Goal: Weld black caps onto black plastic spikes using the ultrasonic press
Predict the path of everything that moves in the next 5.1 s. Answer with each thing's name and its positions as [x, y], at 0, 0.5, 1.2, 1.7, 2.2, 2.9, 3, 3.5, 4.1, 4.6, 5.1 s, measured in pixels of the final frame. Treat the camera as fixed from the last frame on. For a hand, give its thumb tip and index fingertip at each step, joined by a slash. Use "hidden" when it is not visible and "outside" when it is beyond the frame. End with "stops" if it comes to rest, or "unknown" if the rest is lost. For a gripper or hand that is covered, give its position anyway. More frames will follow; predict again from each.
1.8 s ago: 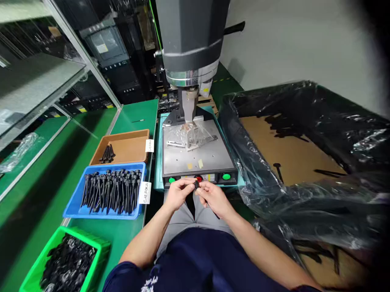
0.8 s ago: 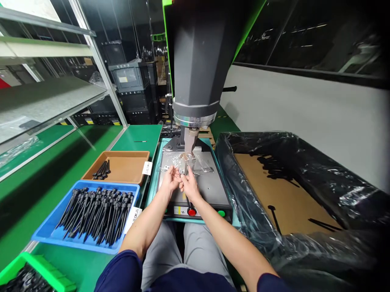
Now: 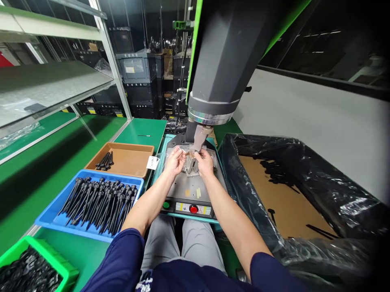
clear plastic film: [188, 156] [183, 156] [183, 154] [180, 142] [188, 153] [188, 157] [188, 156] [190, 157] [190, 158] stops
left hand: [182, 149]/[179, 146] [180, 149]/[177, 147] [180, 151]/[175, 146] [175, 145]/[164, 136] [174, 148]/[167, 143] [175, 152]/[169, 147] [175, 152]/[168, 147] [178, 152]/[171, 148] [176, 153]/[173, 153] [167, 173]/[162, 170] [165, 201]/[159, 190]
right hand: [195, 153]/[196, 148] [195, 152]/[194, 152] [218, 153]/[211, 154] [210, 155]/[214, 154] [210, 158]/[213, 157] [207, 162]/[210, 163] [207, 163]/[210, 163] [207, 162]/[209, 164] [208, 162]/[207, 166] [221, 186]/[221, 186] [221, 210]/[232, 201]

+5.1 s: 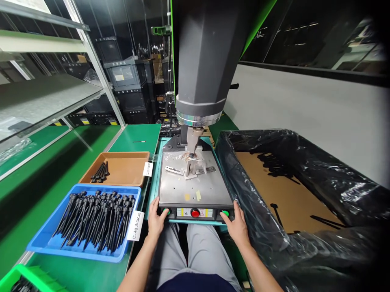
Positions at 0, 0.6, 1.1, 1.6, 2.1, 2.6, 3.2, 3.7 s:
black plastic spike with cap: [192, 158] hidden hidden [190, 165] [196, 158] [197, 157] [200, 189] [199, 196]
left hand: [165, 209]/[159, 197] [164, 210]/[159, 198] [175, 185]/[173, 178] [178, 161]/[177, 155] [179, 158]/[179, 155] [178, 156]/[178, 153] [178, 167]/[174, 166] [192, 199]/[190, 194]
right hand: [224, 212]/[234, 201] [225, 213]/[234, 201] [229, 206]/[231, 201] [190, 174]/[188, 170] [198, 161]/[200, 157] [191, 155]/[190, 152] [200, 185]/[201, 180] [194, 202]/[197, 192]

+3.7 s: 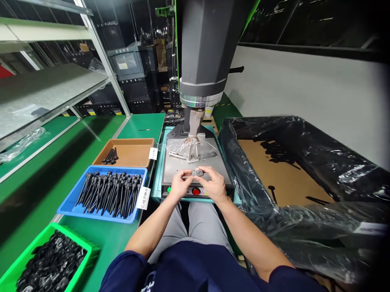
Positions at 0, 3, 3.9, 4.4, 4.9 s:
black plastic spike: hidden hidden [197, 207] [177, 206] [180, 206]
small black cap: hidden hidden [155, 191] [169, 196] [173, 195]
left hand: [193, 176]/[191, 172] [61, 252]/[61, 252] [156, 196]/[154, 191] [167, 197]/[167, 193] [171, 195]/[172, 192]

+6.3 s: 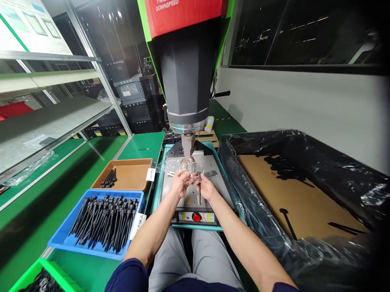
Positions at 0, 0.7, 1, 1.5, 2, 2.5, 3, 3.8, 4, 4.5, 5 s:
clear plastic film: [183, 167] [181, 165] [179, 160] [178, 158] [181, 164] [183, 164] [183, 166] stops
black plastic spike: [199, 189] [193, 164] [192, 162] [191, 162] [190, 163] [190, 163] [190, 163] [190, 163] [190, 163] hidden hidden
small black cap: [192, 187] [192, 161] [191, 159] [190, 160] [190, 160] [190, 160] [190, 160] [190, 160] [190, 160] hidden hidden
left hand: [190, 172]/[185, 170] [184, 170]/[173, 160] [180, 163]/[170, 155] [178, 162]/[168, 154] [180, 169]/[169, 158] [180, 168]/[171, 161] [179, 169]/[174, 166] [169, 210]/[164, 198] [167, 212]/[163, 199] [167, 210]/[163, 200] [189, 188]/[188, 180]
right hand: [198, 172]/[197, 173] [191, 163]/[192, 159] [187, 160]/[189, 156] [188, 159]/[189, 157] [217, 158]/[203, 160] [198, 163]/[201, 163] [202, 165]/[201, 169] [227, 216]/[234, 204] [228, 217]/[235, 205] [228, 217]/[235, 205] [234, 209]/[236, 204]

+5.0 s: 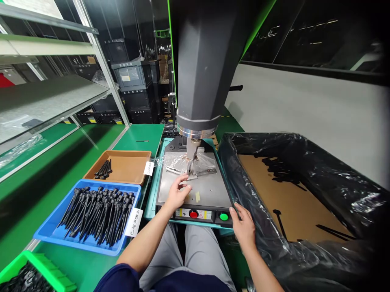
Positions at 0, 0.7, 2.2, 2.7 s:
black plastic spike: hidden [197, 167] [209, 188] [203, 209]
small black cap: hidden hidden [213, 182] [204, 206]
left hand: [190, 185]/[189, 177] [201, 178]/[198, 164] [201, 186]/[197, 173] [204, 216]/[204, 205]
right hand: [232, 208]/[233, 203] [195, 176]/[193, 170] [208, 183]/[213, 182] [194, 210]/[203, 203]

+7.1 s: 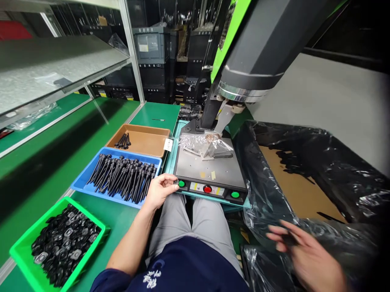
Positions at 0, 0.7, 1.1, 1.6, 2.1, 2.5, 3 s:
black plastic spike: hidden [195, 200] [196, 200] [202, 202] [228, 213] [226, 163] [227, 149]
small black cap: [177, 182] [188, 189] [189, 189] [198, 191] [221, 194] hidden hidden
left hand: [179, 188]/[175, 180] [188, 194]/[184, 186] [188, 190]/[188, 191] [197, 193]/[197, 189] [221, 195]/[222, 189] [208, 152]/[205, 154] [207, 144]/[199, 138]

